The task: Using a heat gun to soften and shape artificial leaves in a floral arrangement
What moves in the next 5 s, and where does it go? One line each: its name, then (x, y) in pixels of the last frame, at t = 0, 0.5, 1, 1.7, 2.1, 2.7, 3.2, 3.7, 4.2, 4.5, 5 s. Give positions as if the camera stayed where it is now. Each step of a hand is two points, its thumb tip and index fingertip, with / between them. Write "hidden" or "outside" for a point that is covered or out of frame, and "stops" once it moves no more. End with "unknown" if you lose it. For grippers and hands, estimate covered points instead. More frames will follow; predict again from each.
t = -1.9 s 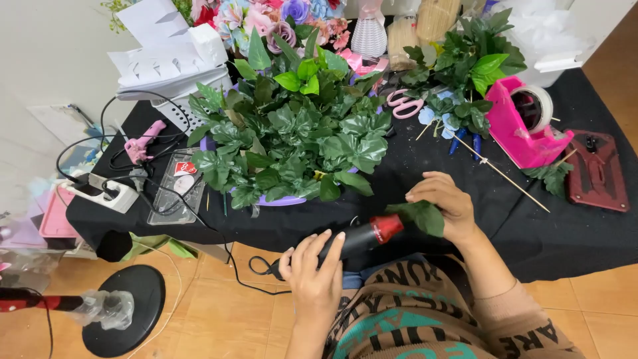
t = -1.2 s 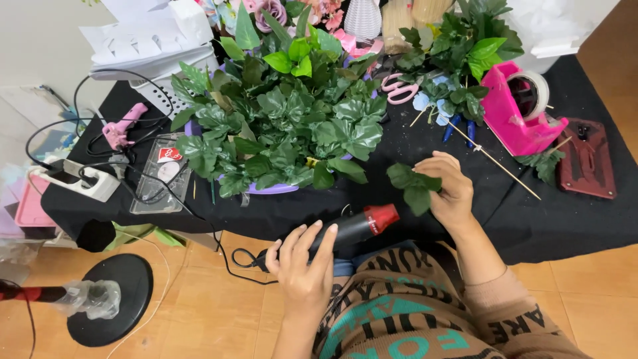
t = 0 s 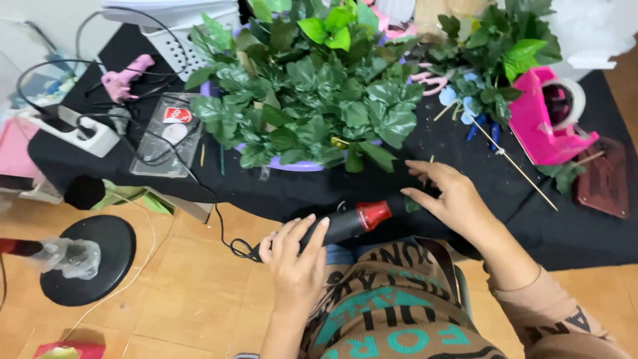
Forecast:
black heat gun with red nozzle: (339, 226) (320, 227) (310, 228) (276, 219) (270, 215) (272, 214) (295, 220) (347, 220) (354, 223) (349, 224) (343, 225)
dark green leaf sprig on a stick: (415, 199) (421, 199) (415, 196) (365, 40) (285, 46) (277, 61) hidden hidden hidden hidden hidden
dark green lobed leaf sprig on a stick: (463, 86) (463, 86) (463, 86) (463, 86) (463, 86) (463, 86) (463, 86) (463, 86) (463, 86) (465, 83) (479, 69)
left hand: (311, 239)/(325, 223) (296, 240)/(307, 222) (281, 240)/(298, 223) (252, 238)/(255, 221) (251, 234)/(251, 215) (253, 233)/(253, 214) (271, 237)/(277, 221) (324, 235)/(333, 216) (334, 239)/(341, 218) (331, 239)/(336, 218) (323, 238)/(328, 220)
right hand: (407, 195)/(406, 164) (422, 191)/(412, 178) (425, 198)/(409, 181) (370, 45)/(356, 21) (284, 51)/(272, 34) (285, 62)/(266, 39) (407, 59)/(400, 42) (488, 129)/(485, 119) (447, 114)/(441, 104) (439, 113)/(449, 114) (480, 109)/(485, 90)

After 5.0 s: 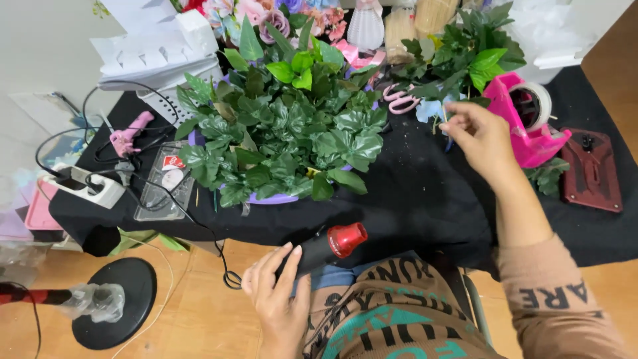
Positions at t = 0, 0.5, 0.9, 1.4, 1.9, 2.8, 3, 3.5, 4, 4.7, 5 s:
black heat gun with red nozzle: (316, 253) (319, 249) (341, 240) (335, 248) (339, 251) (333, 257) (347, 251) (347, 247) (342, 252) (348, 253) (352, 254)
dark green lobed leaf sprig on a stick: (439, 88) (381, 192) (387, 202) (390, 219) (400, 216) (403, 195) (392, 210) (398, 205) (401, 200) (388, 206) (391, 196)
left hand: (299, 268)/(299, 251) (301, 266)/(303, 249) (314, 248)/(328, 236) (310, 259)/(323, 244) (312, 262)/(327, 248) (305, 273)/(315, 257) (312, 262)/(330, 248) (316, 260)/(331, 244) (312, 266)/(325, 251) (315, 266)/(332, 251) (329, 266)/(339, 246)
right hand: (444, 125)/(446, 106) (381, 194)/(374, 185) (386, 199)/(381, 202) (385, 209)/(378, 208) (385, 210)/(379, 208) (399, 192)/(399, 180) (389, 200)/(380, 201) (393, 198)/(393, 201) (399, 191)/(396, 187) (394, 195)/(392, 201) (397, 194)/(395, 193)

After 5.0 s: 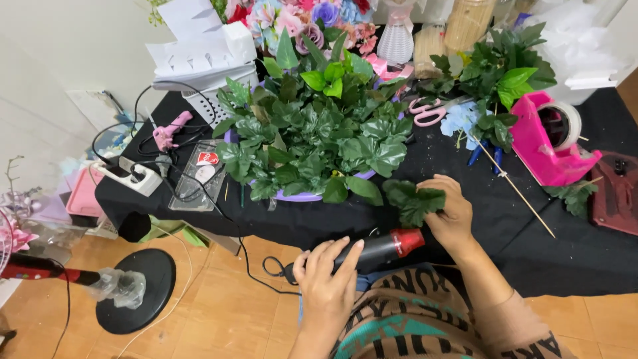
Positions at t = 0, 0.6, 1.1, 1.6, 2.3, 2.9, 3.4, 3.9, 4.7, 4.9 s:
black heat gun with red nozzle: (371, 252) (363, 247) (364, 230) (370, 242) (369, 247) (372, 244) (365, 243) (360, 244) (369, 244) (366, 242)
dark green lobed leaf sprig on a stick: (413, 200) (432, 192) (422, 193) (423, 199) (416, 209) (419, 210) (424, 204) (433, 195) (414, 211) (416, 219)
left hand: (348, 262)/(360, 243) (339, 260)/(350, 241) (334, 240)/(349, 228) (341, 251)/(356, 241) (337, 255)/(355, 244) (342, 249)/(359, 240) (336, 252)/(350, 241) (333, 255)/(347, 241) (338, 252)/(356, 243) (337, 248)/(355, 239)
right hand: (418, 201)/(416, 200) (425, 199)/(434, 186) (421, 193)/(422, 197) (427, 191)/(424, 193) (413, 210)/(415, 209) (420, 208)/(415, 209) (422, 205)/(427, 201) (433, 194)/(435, 187) (415, 210)/(414, 207) (420, 207)/(411, 206)

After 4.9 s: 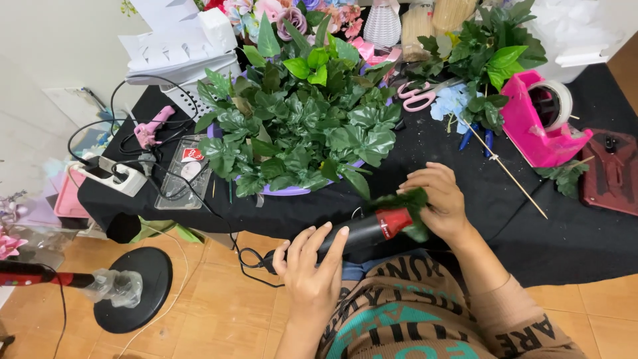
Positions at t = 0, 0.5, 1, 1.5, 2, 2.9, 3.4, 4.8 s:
black heat gun with red nozzle: (356, 234) (357, 237) (358, 240) (349, 239) (338, 237) (356, 240) (353, 242) (352, 234)
dark green lobed leaf sprig on a stick: (407, 207) (405, 202) (412, 200) (418, 196) (407, 202) (411, 200) (408, 203) (401, 196)
left hand: (327, 242)/(344, 232) (327, 245)/(342, 236) (325, 245)/(343, 239) (316, 251)/(333, 239) (310, 250)/(324, 237) (328, 249)/(343, 237) (324, 248)/(339, 238) (325, 242)/(336, 235)
right hand: (410, 195)/(401, 195) (411, 198)/(399, 192) (415, 192)/(410, 190) (420, 187)/(417, 186) (414, 191)/(402, 189) (411, 197)/(405, 190) (407, 203)/(401, 195) (408, 203)/(399, 191)

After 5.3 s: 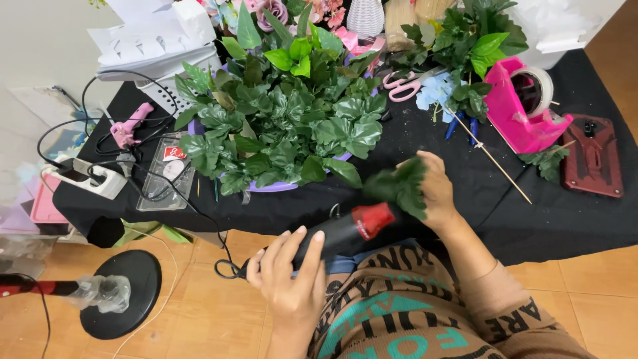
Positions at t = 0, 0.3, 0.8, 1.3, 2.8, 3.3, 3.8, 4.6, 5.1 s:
black heat gun with red nozzle: (336, 234) (350, 229) (346, 233) (349, 232) (350, 225) (349, 223) (341, 229) (349, 230) (351, 229)
dark green lobed leaf sprig on a stick: (401, 186) (389, 195) (390, 192) (391, 189) (410, 185) (399, 188) (403, 187) stops
left hand: (309, 247)/(320, 237) (323, 240)/(337, 227) (322, 244)/(334, 229) (322, 244)/(337, 230) (324, 234)/(338, 223) (321, 229)/(336, 224) (314, 239)/(326, 232) (322, 241)/(337, 226) (324, 238)/(339, 228)
right hand: (396, 187)/(397, 179) (398, 190)/(386, 188) (398, 190)/(389, 188) (396, 190)/(394, 192) (405, 181)/(403, 177) (392, 189)/(388, 184) (393, 182)/(393, 178) (404, 182)/(404, 183) (398, 185)/(397, 182)

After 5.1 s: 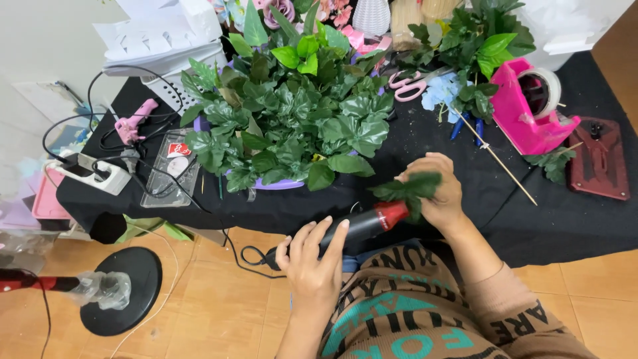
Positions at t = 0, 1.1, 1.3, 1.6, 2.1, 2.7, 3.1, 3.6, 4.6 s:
black heat gun with red nozzle: (357, 226) (356, 230) (350, 228) (355, 228) (353, 230) (353, 225) (340, 231) (336, 226) (355, 228)
left hand: (329, 235)/(345, 225) (328, 235)/(342, 229) (322, 237)/(339, 227) (327, 235)/(342, 228) (321, 238)/(339, 229) (326, 230)/(339, 223) (311, 243)/(325, 233) (310, 239)/(322, 228) (323, 236)/(343, 227)
right hand: (403, 183)/(403, 181) (409, 181)/(407, 182) (413, 171)/(406, 173) (408, 178)/(407, 184) (405, 184)/(406, 187) (402, 184)/(402, 186) (412, 173)/(411, 174) (406, 179)/(399, 179) (403, 184)/(398, 187)

